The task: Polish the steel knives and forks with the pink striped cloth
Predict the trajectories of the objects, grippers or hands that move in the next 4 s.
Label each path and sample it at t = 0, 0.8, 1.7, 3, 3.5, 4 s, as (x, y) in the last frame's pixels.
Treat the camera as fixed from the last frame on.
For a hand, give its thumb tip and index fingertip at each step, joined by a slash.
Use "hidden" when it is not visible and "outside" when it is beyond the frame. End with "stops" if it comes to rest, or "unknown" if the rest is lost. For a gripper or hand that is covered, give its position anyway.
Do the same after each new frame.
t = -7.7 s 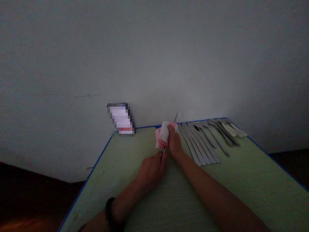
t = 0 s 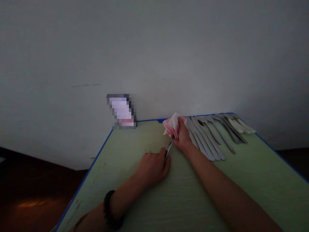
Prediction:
right hand: (178, 117)/(175, 123) (178, 117)/(174, 122) (185, 117)/(174, 118) (182, 116)/(171, 118) unknown

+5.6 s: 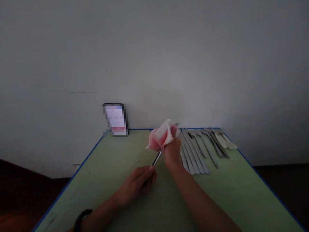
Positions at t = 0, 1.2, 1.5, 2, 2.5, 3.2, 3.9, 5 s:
steel table knife: (161, 151) (146, 146) (144, 158) (152, 162) (165, 175) (167, 172) (171, 178) (172, 174)
pink and white striped cloth: hidden (155, 163) (150, 182) (180, 193) (186, 198) (191, 191) (185, 192) (188, 196)
left hand: (153, 167)/(153, 183) (135, 147)/(136, 147) (136, 146)/(139, 144) (142, 152)/(142, 152) (156, 171)/(149, 170) (150, 166)/(146, 170) (155, 169)/(151, 183) unknown

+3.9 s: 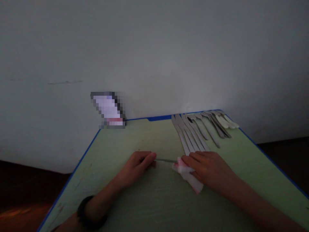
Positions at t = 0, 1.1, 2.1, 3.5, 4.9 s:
steel table knife: (173, 161) (174, 158) (168, 151) (169, 156) (171, 160)
pink and white striped cloth: (188, 173) (191, 176) (196, 165) (190, 180) (198, 176)
right hand: (188, 170)/(182, 162) (185, 167)/(184, 164) (188, 153)/(190, 162) (182, 169)/(182, 165) (189, 169)/(189, 167)

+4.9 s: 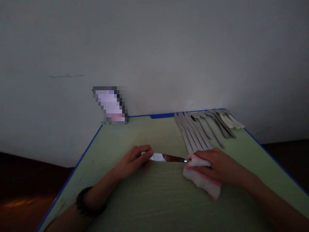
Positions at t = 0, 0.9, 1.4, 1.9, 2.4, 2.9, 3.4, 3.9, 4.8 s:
steel table knife: (174, 159) (175, 147) (176, 150) (168, 153) (159, 145) (150, 150) (151, 145) stops
pink and white striped cloth: (201, 175) (196, 162) (193, 168) (188, 177) (191, 177) (188, 173) (186, 174) stops
left hand: (153, 153)/(148, 165) (145, 137)/(150, 142) (146, 137)/(145, 140) (154, 146)/(159, 147) (140, 134)/(143, 140) (155, 151)/(156, 143) (155, 148)/(154, 144) (153, 143)/(152, 140) (154, 144)/(152, 142)
right hand: (192, 168)/(192, 166) (199, 158)/(189, 148) (193, 162)/(186, 153) (185, 165)/(180, 162) (186, 165)/(182, 165) (185, 159)/(183, 161) (185, 159)/(181, 160) (184, 160)/(179, 158) (183, 162)/(183, 164)

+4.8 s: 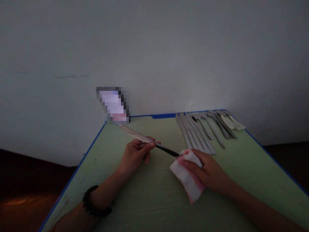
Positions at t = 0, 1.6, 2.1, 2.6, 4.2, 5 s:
steel table knife: (155, 144) (155, 156) (168, 181) (168, 190) (160, 131) (161, 134)
pink and white striped cloth: (188, 174) hidden hidden hidden (155, 131) (159, 132)
left hand: (156, 143)/(154, 142) (156, 147)/(157, 146) (174, 175)/(175, 173) (178, 181)/(175, 188) (158, 145)/(158, 153) (161, 149)/(164, 153)

